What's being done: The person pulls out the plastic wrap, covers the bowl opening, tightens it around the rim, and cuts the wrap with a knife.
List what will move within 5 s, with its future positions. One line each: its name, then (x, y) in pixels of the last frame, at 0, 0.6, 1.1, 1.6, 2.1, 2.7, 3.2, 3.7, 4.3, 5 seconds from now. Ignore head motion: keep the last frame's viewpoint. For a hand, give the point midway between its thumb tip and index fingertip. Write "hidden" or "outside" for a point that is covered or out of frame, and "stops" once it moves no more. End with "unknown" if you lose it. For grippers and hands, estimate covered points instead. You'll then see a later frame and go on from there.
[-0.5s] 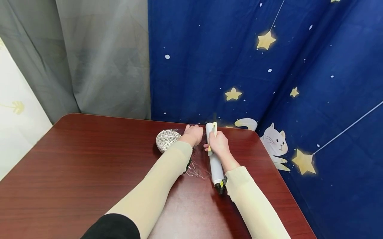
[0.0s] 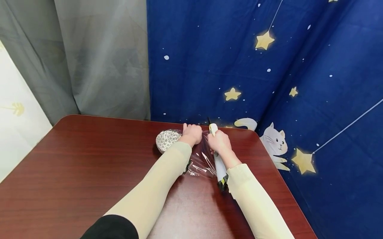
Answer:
pale yellow utility knife: (212, 133) (211, 133) (210, 137) (209, 140) (207, 140) (204, 139) (203, 138) (204, 142) (207, 144) (211, 152)
right hand: (209, 137) (208, 140) (208, 145) (207, 148) (206, 148) (201, 148) (203, 148) (205, 149) (207, 150) (211, 158)

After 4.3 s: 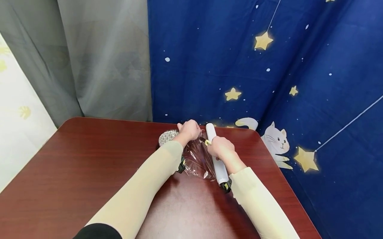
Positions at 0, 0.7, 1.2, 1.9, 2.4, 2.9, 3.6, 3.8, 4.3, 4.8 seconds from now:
pale yellow utility knife: (208, 143) (212, 151) (218, 163) (226, 178) (232, 183) (228, 177) (223, 163) (222, 161) (222, 147) (224, 138)
left hand: (196, 132) (196, 128) (193, 126) (192, 123) (195, 126) (188, 124) (158, 131) (155, 141) (163, 147) (162, 147)
right hand: (209, 149) (212, 157) (217, 169) (227, 183) (231, 188) (226, 183) (220, 169) (220, 166) (216, 147) (219, 141)

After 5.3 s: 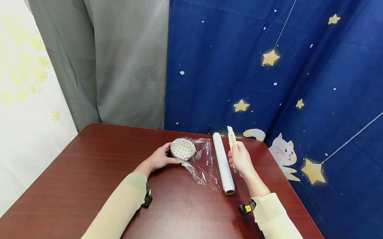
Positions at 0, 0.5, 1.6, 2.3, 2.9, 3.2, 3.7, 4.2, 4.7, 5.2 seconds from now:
pale yellow utility knife: (233, 145) (240, 147) (249, 164) stops
clear plastic wrap sheet: (201, 162) (201, 162) (201, 162) (200, 162) (197, 161) (195, 163) (194, 164) (194, 168) stops
right hand: (229, 146) (238, 146) (249, 157) (194, 137) (195, 140) (189, 142) (186, 146) (187, 153) (183, 154) (186, 159)

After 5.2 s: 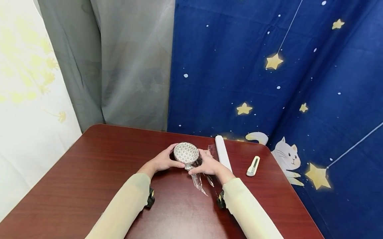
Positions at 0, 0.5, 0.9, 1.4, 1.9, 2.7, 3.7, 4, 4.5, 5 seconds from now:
clear plastic wrap sheet: (196, 173) (195, 171) (198, 174) (198, 165) (191, 158) stops

